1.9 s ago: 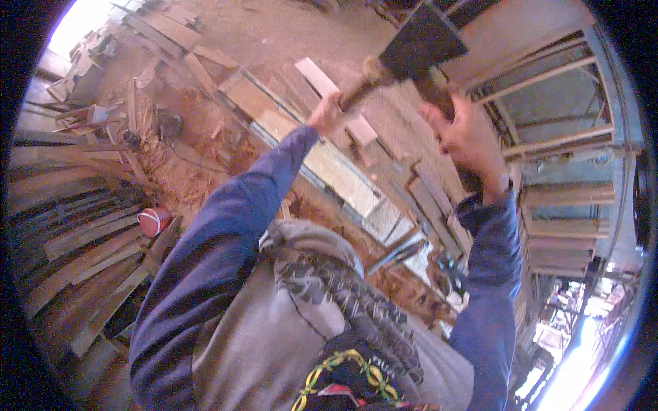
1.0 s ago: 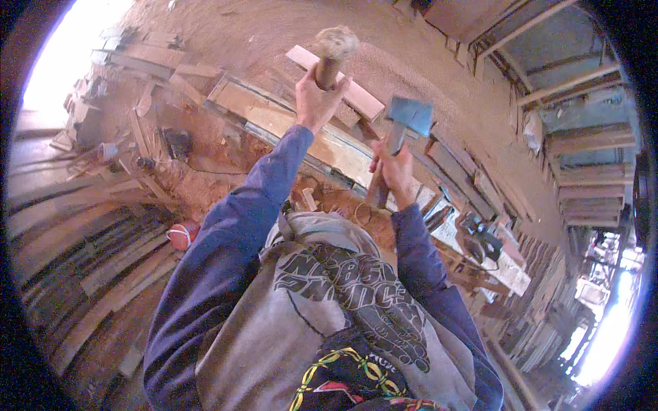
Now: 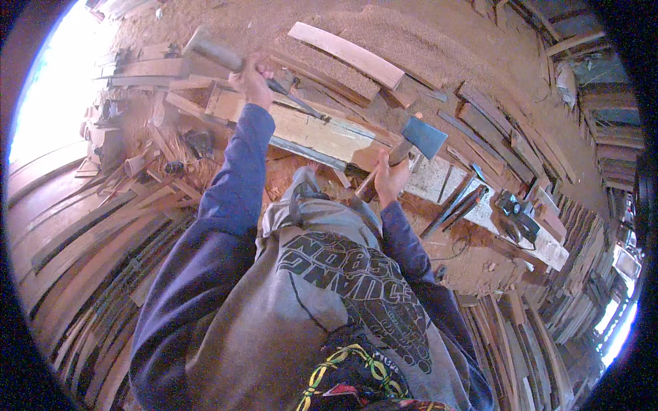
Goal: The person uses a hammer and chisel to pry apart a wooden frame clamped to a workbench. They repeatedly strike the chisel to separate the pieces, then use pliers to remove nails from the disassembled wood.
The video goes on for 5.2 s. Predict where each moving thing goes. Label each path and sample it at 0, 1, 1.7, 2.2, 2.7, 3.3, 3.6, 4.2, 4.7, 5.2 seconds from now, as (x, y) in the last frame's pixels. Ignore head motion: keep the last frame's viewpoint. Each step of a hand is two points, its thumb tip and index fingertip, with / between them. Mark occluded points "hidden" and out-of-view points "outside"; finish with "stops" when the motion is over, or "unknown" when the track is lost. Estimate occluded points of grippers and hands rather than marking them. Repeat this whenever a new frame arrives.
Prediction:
long chisel with wooden handle: (250, 71) (358, 51) (415, 131) (412, 127) (395, 127) (393, 139) (415, 149) (419, 144) (378, 105) (400, 111)
hatchet-shaped hammer with wooden handle: (401, 152) (410, 161) (431, 209) (460, 213) (552, 295) (466, 220) (477, 239) (476, 241) (470, 249) (461, 241)
left hand: (250, 57)/(251, 62) (375, 61)/(360, 46) (417, 142)/(416, 119) (412, 141)/(410, 118) (402, 136)/(396, 122) (398, 147)/(400, 129) (406, 154)/(410, 141) (417, 147)/(421, 131) (383, 105)/(377, 92) (400, 119)/(399, 105)
right hand: (384, 150)/(389, 154) (396, 159)/(400, 160) (412, 209)/(419, 208) (437, 213)/(449, 207) (535, 258)/(528, 232) (442, 216)/(449, 209) (459, 238)/(466, 230) (463, 238)/(464, 233) (452, 249)/(459, 243) (445, 243)/(452, 234)

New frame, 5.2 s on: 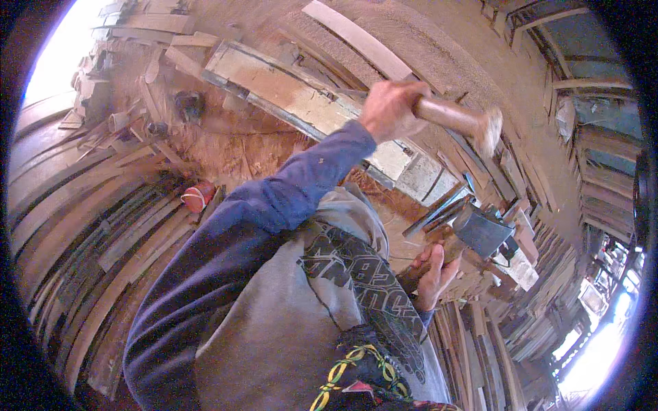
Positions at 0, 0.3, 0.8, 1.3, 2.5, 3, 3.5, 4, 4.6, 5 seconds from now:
long chisel with wooden handle: (419, 106) (418, 119) (413, 122) (414, 128) (424, 110) (409, 152) (392, 169) (392, 176) (313, 131) (312, 51)
hatchet-shaped hammer with wooden handle: (454, 247) (453, 249) (473, 254) (486, 223) (462, 255) (446, 248) (396, 274) (362, 266) (353, 244) (357, 233)
left hand: (418, 114)/(421, 99) (414, 123)/(422, 108) (416, 130)/(420, 110) (416, 132)/(419, 118) (412, 120)/(416, 100) (408, 163)/(413, 151) (402, 173)/(399, 172) (393, 180)/(397, 173) (322, 140)/(326, 128) (328, 59)/(320, 56)
right hand: (438, 246)/(446, 238) (435, 249)/(444, 239) (461, 252)/(467, 244) (481, 231)/(473, 225) (450, 250)/(453, 245) (433, 244)/(437, 240) (384, 267)/(387, 270) (347, 260)/(355, 263) (337, 243)/(340, 244) (342, 231)/(346, 232)

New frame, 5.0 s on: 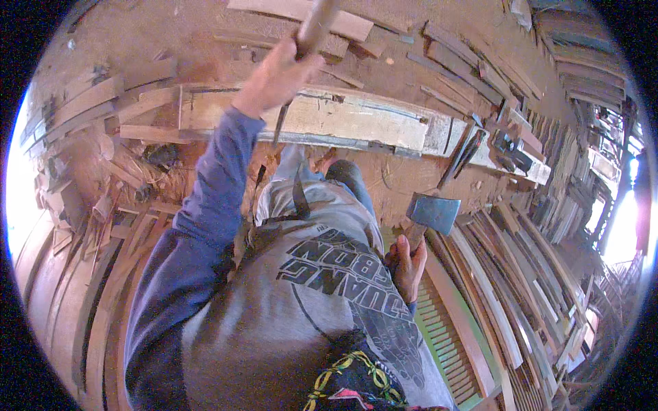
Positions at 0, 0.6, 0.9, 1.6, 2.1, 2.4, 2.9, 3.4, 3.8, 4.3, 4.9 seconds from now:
long chisel with wooden handle: (299, 57) (272, 48) (275, 50) (341, 26) (338, 26) (342, 29) (348, 33) (352, 37) (288, 50) (242, 57) (212, 92)
hatchet-shaped hammer with wooden handle: (416, 232) (437, 214) (446, 218) hidden hidden (591, 136) hidden (425, 111) (401, 109) (400, 115) (400, 116)
left hand: (327, 63)/(309, 58) (293, 29)/(284, 33) (296, 32)/(287, 34) (369, 37)/(356, 47) (366, 41)/(352, 50) (369, 39)/(355, 44) (363, 36)/(360, 26) (375, 40)/(351, 26) (316, 34)/(307, 46) (245, 31)/(236, 42) (189, 75)/(185, 76)
right hand: (402, 236)/(404, 234) (423, 218)/(419, 232) (432, 223)/(430, 227) unknown

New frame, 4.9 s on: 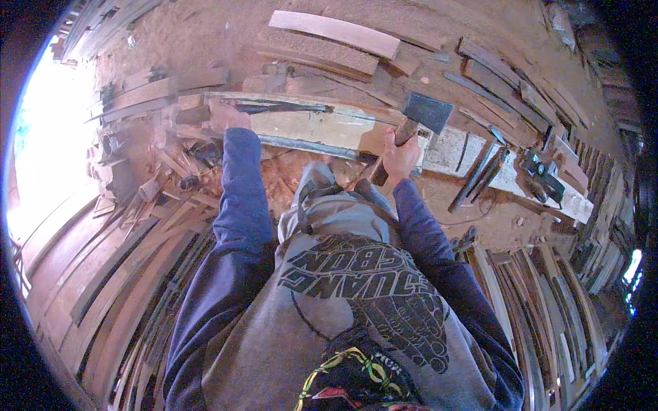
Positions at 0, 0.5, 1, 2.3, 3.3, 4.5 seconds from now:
long chisel with wooden handle: (236, 111) (260, 61) (368, 111) (349, 139) (271, 102) (260, 94)
hatchet-shaped hammer with wooden handle: (408, 130) (412, 127) (435, 198) (374, 240) (356, 223) (290, 173)
left hand: (216, 97)/(213, 98) (268, 39)/(269, 51) (395, 125)/(379, 86) (353, 157)/(358, 129) (274, 109)/(269, 91) (267, 101)/(260, 89)
right hand: (387, 132)/(403, 129) (395, 130)/(401, 130) (418, 200)/(423, 194) (357, 238)/(367, 236) (342, 222)/(348, 221) (272, 180)/(292, 167)

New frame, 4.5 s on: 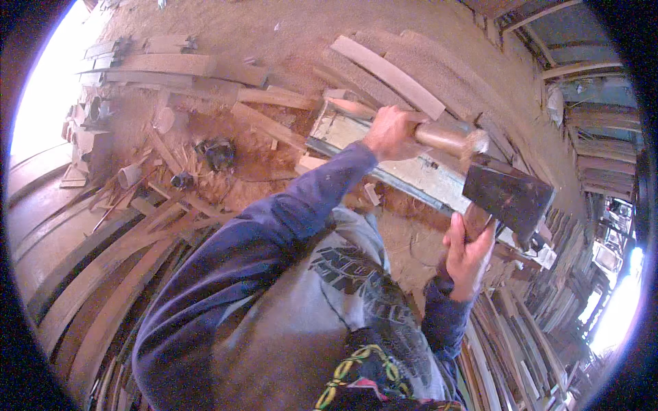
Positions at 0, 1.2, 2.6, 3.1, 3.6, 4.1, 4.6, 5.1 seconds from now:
long chisel with wooden handle: (418, 134) (407, 136) (423, 168) (417, 118) (299, 82) (323, 137) (323, 98) (316, 112)
hatchet-shaped hammer with wooden handle: (480, 217) (492, 233) (474, 220) (467, 217) (462, 212) (441, 207) (425, 225) (424, 227)
left hand: (425, 143)/(420, 129) (415, 145)/(415, 131) (422, 179)/(425, 162) (433, 127)/(421, 119) (329, 87)/(314, 83) (338, 134)/(335, 129) (348, 98)/(332, 97) (343, 117)/(327, 106)
right hand: (463, 219)/(472, 212) (472, 239)/(479, 232) (459, 215)/(462, 216) (457, 214)/(457, 216) (452, 212)/(451, 215) (430, 209)/(430, 211) (412, 227)/(412, 231) (411, 228)/(410, 234)

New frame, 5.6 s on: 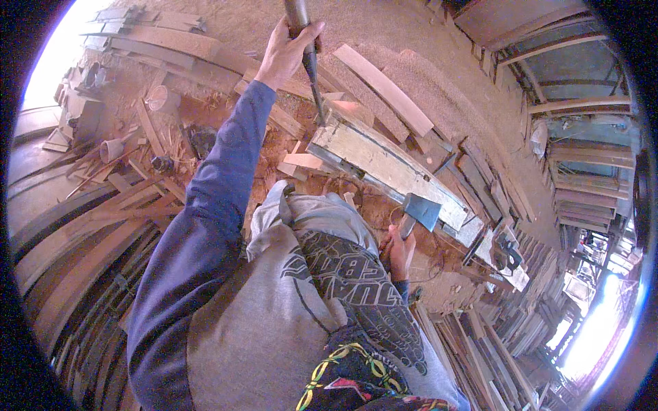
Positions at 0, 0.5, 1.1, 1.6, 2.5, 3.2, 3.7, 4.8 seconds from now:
long chisel with wooden handle: (305, 43) (295, 56) (336, 60) (362, 60) (352, 55) (352, 58) (293, 65) (276, 79)
hatchet-shaped hammer with wooden handle: (407, 224) (404, 219) (407, 213) hidden (430, 22) (439, 44) (424, 175) (420, 181)
left hand: (319, 27)/(310, 30) (311, 39)/(307, 48) (360, 60)/(354, 65) (380, 64)/(369, 65) (367, 60)/(360, 65) (369, 66)/(360, 70) (304, 52)/(296, 57) (264, 44)/(263, 51)

